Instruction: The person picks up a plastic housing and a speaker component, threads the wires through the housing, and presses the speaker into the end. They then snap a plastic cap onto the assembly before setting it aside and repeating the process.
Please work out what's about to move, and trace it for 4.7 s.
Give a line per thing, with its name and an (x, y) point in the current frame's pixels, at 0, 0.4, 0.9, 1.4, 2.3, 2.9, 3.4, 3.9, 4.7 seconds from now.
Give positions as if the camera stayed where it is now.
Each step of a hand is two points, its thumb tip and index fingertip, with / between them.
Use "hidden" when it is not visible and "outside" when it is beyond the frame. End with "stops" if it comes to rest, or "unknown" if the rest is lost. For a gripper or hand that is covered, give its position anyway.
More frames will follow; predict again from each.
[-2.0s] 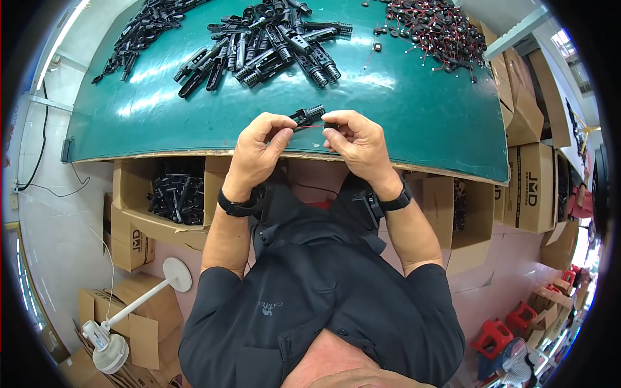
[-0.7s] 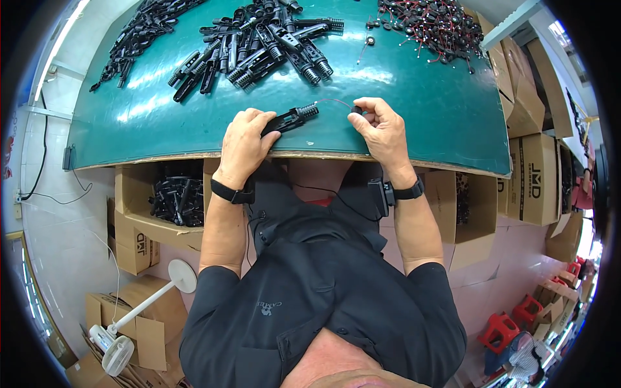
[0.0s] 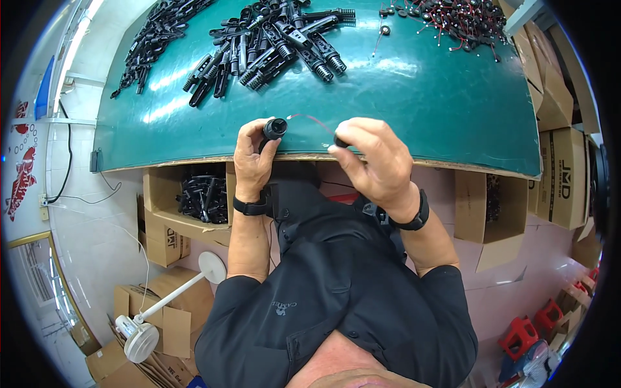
black plastic housing: (273, 130) (271, 137) (276, 140) (285, 139) (298, 138) (298, 137) (300, 136) (300, 134) (253, 124)
small round speaker with wires: (342, 140) (318, 156) (318, 148) (318, 141) (328, 134) (326, 134) (327, 131) (323, 131) (283, 118)
left hand: (279, 140)/(267, 124) (277, 142)/(264, 126) (278, 143)/(267, 127) (280, 148)/(273, 127) (287, 147)/(283, 129) (286, 147)/(284, 128) (287, 147)/(284, 129) (288, 147)/(283, 129) (248, 135)/(246, 114)
right hand: (334, 144)/(343, 128) (318, 164)/(318, 151) (314, 163)/(311, 150) (314, 153)/(315, 134) (323, 146)/(321, 128) (325, 141)/(325, 127) (325, 140)/(325, 124) (331, 130)/(320, 121) (348, 127)/(346, 115)

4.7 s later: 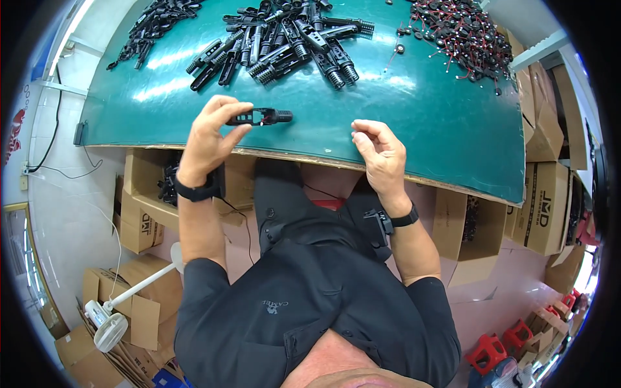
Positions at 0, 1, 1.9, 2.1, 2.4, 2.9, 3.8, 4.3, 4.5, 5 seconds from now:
black plastic housing: (259, 117) (183, 155) hidden hidden hidden hidden hidden hidden hidden hidden
black plastic housing: (343, 61) (343, 61) (323, 119) (300, 118) (298, 117) (296, 117) (291, 117) (281, 120) (278, 122) (276, 125)
small round speaker with wires: (400, 48) (400, 48) (400, 48) (400, 48) (402, 58) (391, 84) (368, 114) (368, 118) (354, 125) (328, 134)
left hand: (251, 128)/(254, 106) (179, 162)/(174, 150) (306, 129)/(312, 105) (295, 132)/(297, 109) (292, 131)/(292, 108) unknown
right hand: (353, 136)/(352, 123) (348, 139)/(348, 132) (353, 112)/(348, 99) (403, 58)/(402, 48) (397, 60)/(398, 52) (382, 86)/(384, 76) (365, 119)/(364, 105) (353, 127)/(365, 112) (334, 138)/(350, 118) (312, 146)/(323, 126)

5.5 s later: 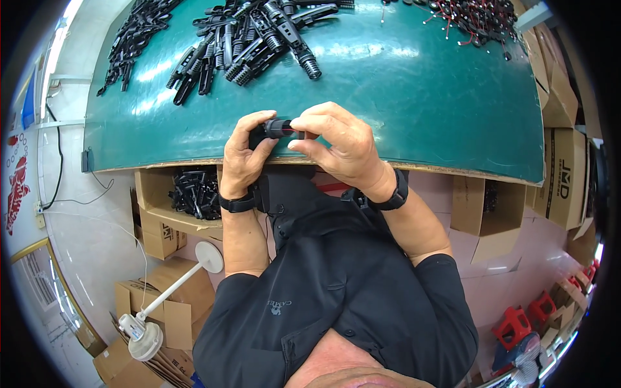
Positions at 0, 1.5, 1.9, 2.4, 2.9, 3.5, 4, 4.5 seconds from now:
black plastic housing: (272, 129) (288, 137) (266, 134) (249, 123) (180, 183) hidden hidden hidden
black plastic housing: (303, 55) (303, 55) (303, 55) (303, 55) (303, 55) (305, 57) (317, 80) (299, 96)
small round speaker with wires: hidden hidden hidden hidden hidden hidden (385, 43) (387, 77)
left hand: (275, 140)/(268, 115) (284, 154)/(285, 126) (256, 152)/(257, 125) (240, 131)/(243, 112) (180, 187)/(170, 176) (290, 87)/(311, 62) (320, 89)/(321, 75) (301, 107)/(303, 83)
right hand: (292, 147)/(295, 126) (313, 143)/(315, 126) (317, 135)/(315, 118) (320, 133)/(319, 119) (327, 121)/(327, 107) (383, 5)/outside (383, 45)/(381, 38) (382, 78)/(381, 70)

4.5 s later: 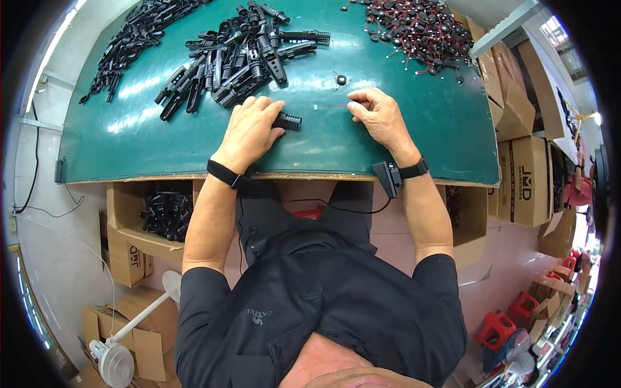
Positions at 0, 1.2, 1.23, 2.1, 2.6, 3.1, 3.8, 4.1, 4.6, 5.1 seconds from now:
black plastic housing: (278, 119) (258, 152) (257, 152) (257, 152) (264, 149) (264, 150) (267, 150) (268, 152) (269, 152) (250, 153)
small round speaker with wires: (354, 105) (317, 137) (313, 137) (300, 138) (293, 138) (292, 140) (299, 140) (300, 143) (302, 144) (280, 146)
left hand: (279, 130)/(282, 109) (257, 165)/(252, 142) (257, 165)/(252, 142) (255, 165)/(249, 143) (261, 166)/(255, 142) (264, 167)/(259, 143) (265, 166)/(262, 143) (267, 167)/(264, 144) (267, 168)/(265, 144) (242, 169)/(244, 145)
right hand: (350, 105)/(350, 99) (310, 142)/(319, 133) (309, 144)/(317, 136) (293, 156)/(285, 149) (287, 147)/(292, 130) (289, 151)/(288, 131) (300, 148)/(297, 134) (299, 149)/(298, 137) (304, 152)/(298, 138) (298, 154)/(293, 137)

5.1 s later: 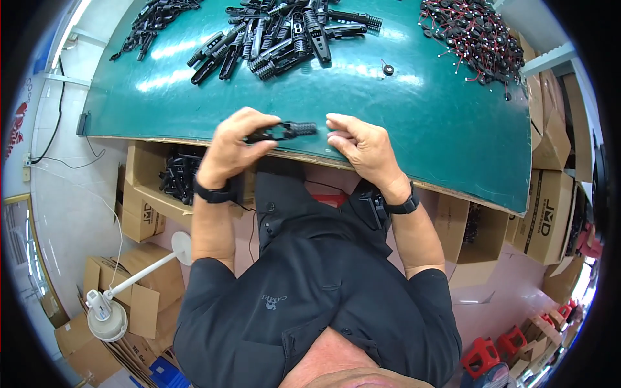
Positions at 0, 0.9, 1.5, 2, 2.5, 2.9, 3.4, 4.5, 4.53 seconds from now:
black plastic housing: (281, 131) (265, 105) hidden hidden hidden hidden hidden hidden hidden
small round speaker with wires: (314, 128) (278, 115) hidden hidden hidden hidden hidden hidden hidden
small round speaker with wires: (388, 70) (388, 70) (388, 70) (388, 70) (393, 70) (378, 87) (340, 117) (378, 111) (378, 111)
black plastic housing: (318, 41) (318, 41) (318, 41) (329, 41) (314, 81) (306, 78) stops
left hand: (271, 145)/(276, 121) (255, 114)/(261, 97) (193, 125)/(184, 107) (295, 121)/(298, 95) (311, 113)/(312, 84) (321, 120)/(316, 89) (315, 121)/(319, 116) (311, 89)/(304, 71) (310, 89)/(303, 70)
right hand: (332, 139)/(330, 121) (332, 135)/(332, 120) (391, 70)/(397, 58) (330, 63)/(344, 54) (392, 67)/(399, 59) (375, 87)/(377, 76) (335, 122)/(334, 109) (370, 118)/(373, 106) (372, 116)/(375, 105)

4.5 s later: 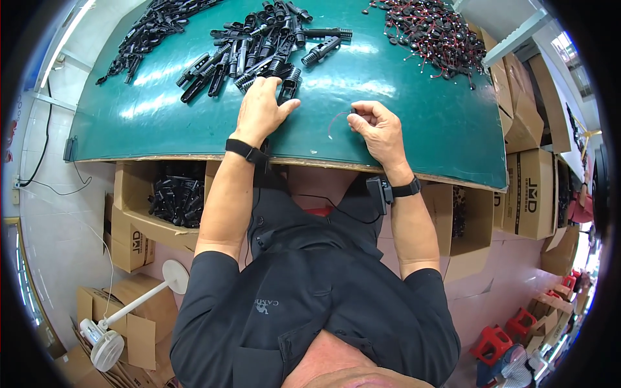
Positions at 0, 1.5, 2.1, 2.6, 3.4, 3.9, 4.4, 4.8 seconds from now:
small round speaker with wires: (353, 113) (316, 152) (312, 160) (314, 160) (331, 141) (327, 145) stops
black plastic housing: (288, 88) (283, 144) (284, 147) (288, 148) (296, 145) (298, 152) stops
left hand: (291, 100)/(283, 84) (293, 155)/(279, 133) (294, 156)/(283, 136) (294, 157)/(283, 137) (287, 159)/(288, 135) (287, 166)/(291, 141) stops
right hand: (348, 119)/(350, 109) (306, 157)/(320, 151) (306, 167)/(317, 161) (308, 166)/(316, 157) (325, 151)/(331, 139) (322, 154)/(325, 142) stops

